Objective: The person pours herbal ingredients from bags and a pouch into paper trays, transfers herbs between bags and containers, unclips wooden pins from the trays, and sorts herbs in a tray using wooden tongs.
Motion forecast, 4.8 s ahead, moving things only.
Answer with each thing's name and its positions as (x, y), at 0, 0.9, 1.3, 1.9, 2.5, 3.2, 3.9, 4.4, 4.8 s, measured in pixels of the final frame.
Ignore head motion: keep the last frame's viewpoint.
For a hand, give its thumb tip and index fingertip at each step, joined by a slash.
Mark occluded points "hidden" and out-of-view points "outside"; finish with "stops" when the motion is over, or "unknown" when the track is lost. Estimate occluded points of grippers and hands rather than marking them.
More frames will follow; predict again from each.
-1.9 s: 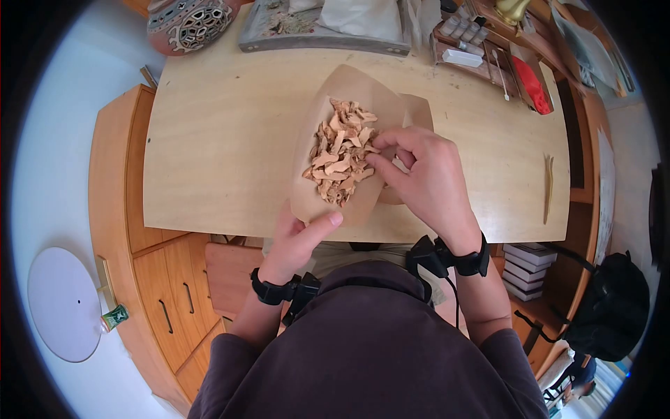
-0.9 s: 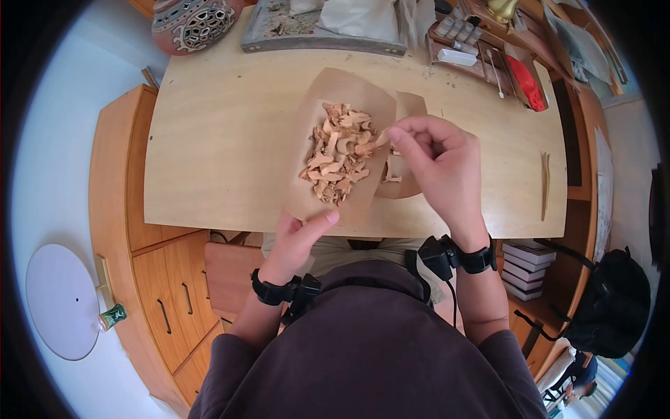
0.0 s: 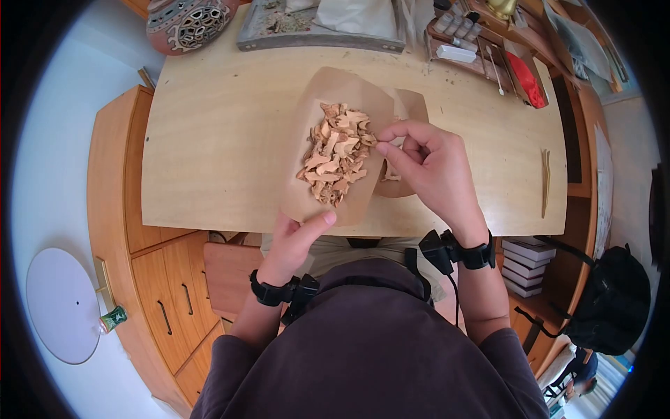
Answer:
left hand: (330, 215)/(324, 176) (332, 216)/(328, 179) (330, 215)/(327, 176) (331, 214)/(328, 177) (328, 212)/(324, 177) (332, 216)/(327, 177) (336, 217)/(332, 180) (341, 217)/(340, 182) (335, 214)/(331, 177)
right hand: (385, 150)/(385, 139) (379, 146)/(381, 138) (383, 152)/(383, 144) (371, 166)/(372, 147) (397, 150)/(399, 140) (375, 157)/(379, 151) (368, 160)/(368, 140) (367, 159)/(369, 142) (374, 161)/(377, 153)

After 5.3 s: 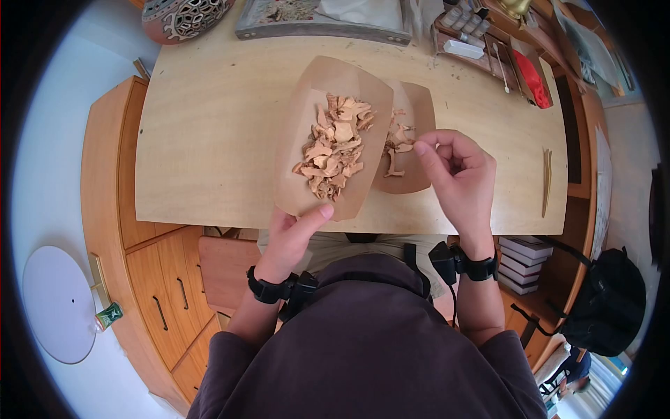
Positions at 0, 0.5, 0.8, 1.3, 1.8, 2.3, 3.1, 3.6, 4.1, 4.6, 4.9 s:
brown paper tray of dried herb slices: (334, 139) (346, 143) (337, 140) (348, 145) (356, 150) (346, 145) (342, 143) (349, 145) (335, 138) (353, 143) (355, 144)
left hand: (326, 208)/(319, 168) (338, 216)/(335, 180) (330, 208)/(326, 173) (337, 216)/(333, 179) (343, 220)/(343, 186) (338, 215)/(337, 183) (336, 212)/(333, 179) (338, 216)/(335, 181) (329, 209)/(324, 175) (339, 213)/(335, 178) (337, 212)/(332, 170)
right hand: (417, 148)/(420, 143) (396, 137)/(396, 126) (420, 132)/(415, 127) (396, 140)/(396, 121) (395, 133)/(394, 123) (402, 137)/(403, 120) (401, 141)/(404, 138) (388, 133)/(390, 120) (416, 135)/(420, 127) (387, 148)/(389, 137) (404, 150)/(406, 142)

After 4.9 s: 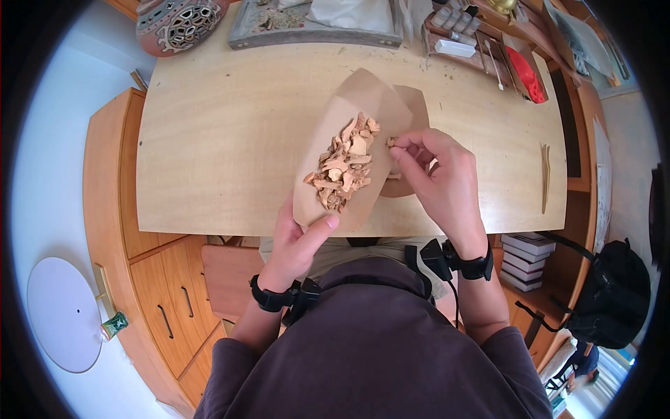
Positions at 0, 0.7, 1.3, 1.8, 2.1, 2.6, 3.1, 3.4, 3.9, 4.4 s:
brown paper tray of dried herb slices: (350, 150) (353, 153) (337, 148) (349, 152) (330, 147) (351, 153) (335, 145) (334, 136) (332, 134) (329, 136)
left hand: (334, 218)/(328, 177) (341, 223)/(338, 189) (328, 217)/(321, 183) (337, 222)/(334, 190) (327, 216)/(323, 186) (338, 223)/(331, 185) (330, 213)/(327, 183) (331, 203)/(329, 178) (326, 202)/(326, 176) (316, 205)/(317, 175)
right hand: (399, 154)/(401, 146) (383, 135)/(381, 119) (398, 136)/(398, 117) (387, 140)/(386, 130) (407, 143)/(407, 131) (382, 144)/(382, 131) (409, 141)/(409, 133) (388, 145)/(389, 133) (380, 145)/(382, 136) (354, 148)/(355, 116)

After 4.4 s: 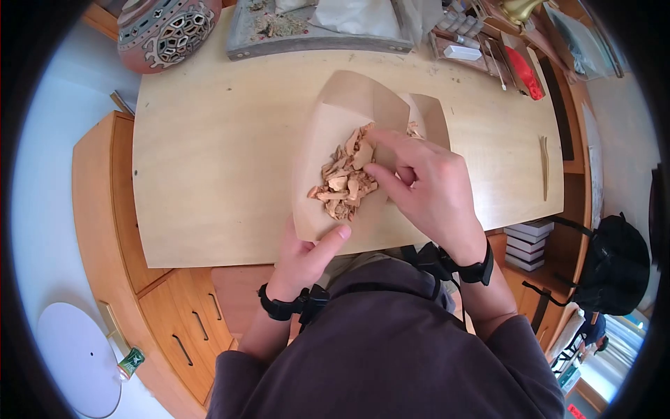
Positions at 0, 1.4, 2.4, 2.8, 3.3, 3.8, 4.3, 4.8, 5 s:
brown paper tray of dried herb slices: (348, 155) (393, 137) (381, 125) (396, 132) (412, 145) (388, 147) (399, 152) (389, 152) (398, 151)
brown paper tray with a smaller heap of herbs: (417, 151) (417, 151) (425, 145) (424, 166) stops
left hand: (344, 229)/(339, 197) (398, 208)/(385, 178) (394, 184)/(393, 169) (404, 198)/(403, 174) (415, 213)/(411, 191) (398, 211)/(397, 189) (405, 219)/(402, 195) (397, 217)/(395, 196) (401, 220)/(399, 200)
right hand: (379, 167)/(378, 135) (426, 176)/(422, 160) (448, 155)/(449, 134) (455, 184)/(459, 162) (426, 193)/(427, 181) (443, 179)/(449, 165) (433, 181)/(438, 176) (436, 184)/(441, 172) (408, 202)/(411, 188)

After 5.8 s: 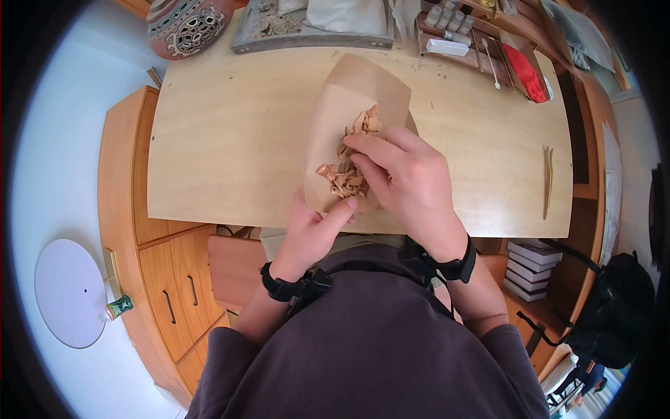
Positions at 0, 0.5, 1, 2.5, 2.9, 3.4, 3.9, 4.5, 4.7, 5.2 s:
brown paper tray of dried herb slices: (355, 134) (352, 136) (352, 135) (341, 133) (338, 134) (351, 135) (348, 137) (344, 141) (344, 147) (345, 163)
left hand: (351, 197)/(352, 180) (351, 199)/(354, 181) (347, 198)/(350, 179) (342, 195)/(345, 175) (337, 196)/(338, 175) (342, 197)/(340, 174) (343, 198)/(341, 177) (342, 206)/(340, 181) (340, 213)/(339, 189) (341, 226)/(341, 202)
right hand: (364, 157)/(360, 145) (369, 158)/(367, 149) (375, 153)/(374, 145) (377, 163)/(381, 157) (396, 155)/(401, 149) (364, 176)/(370, 162) (371, 171)/(373, 161) (365, 168)/(366, 162) (363, 173)/(364, 167) (369, 193)/(375, 186)

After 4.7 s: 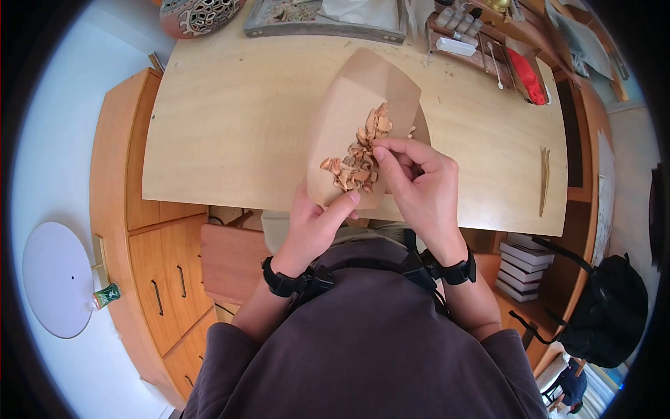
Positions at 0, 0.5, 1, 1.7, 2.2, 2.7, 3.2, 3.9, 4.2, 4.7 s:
brown paper tray of dried herb slices: (361, 129) (362, 143) (348, 150) (345, 152) (363, 134) (357, 119) (347, 118) (354, 131) (348, 132) (348, 135)
left hand: (354, 193)/(353, 170) (355, 206)/(354, 183) (345, 214)/(349, 190) (342, 216)/(346, 194) (355, 194)/(357, 171) (352, 179)/(349, 158) (342, 174)/(340, 155) (342, 185)/(337, 163) (341, 187)/(338, 166) (341, 189)/(340, 172)
right hand: (380, 154)/(381, 149) (385, 174)/(390, 168) (407, 171)/(410, 166) (373, 187)/(376, 169) (412, 155)/(414, 145) (399, 133)/(403, 112) (398, 132)/(399, 124) (375, 133)/(374, 117) (388, 138)/(391, 130) (376, 146)/(375, 127)

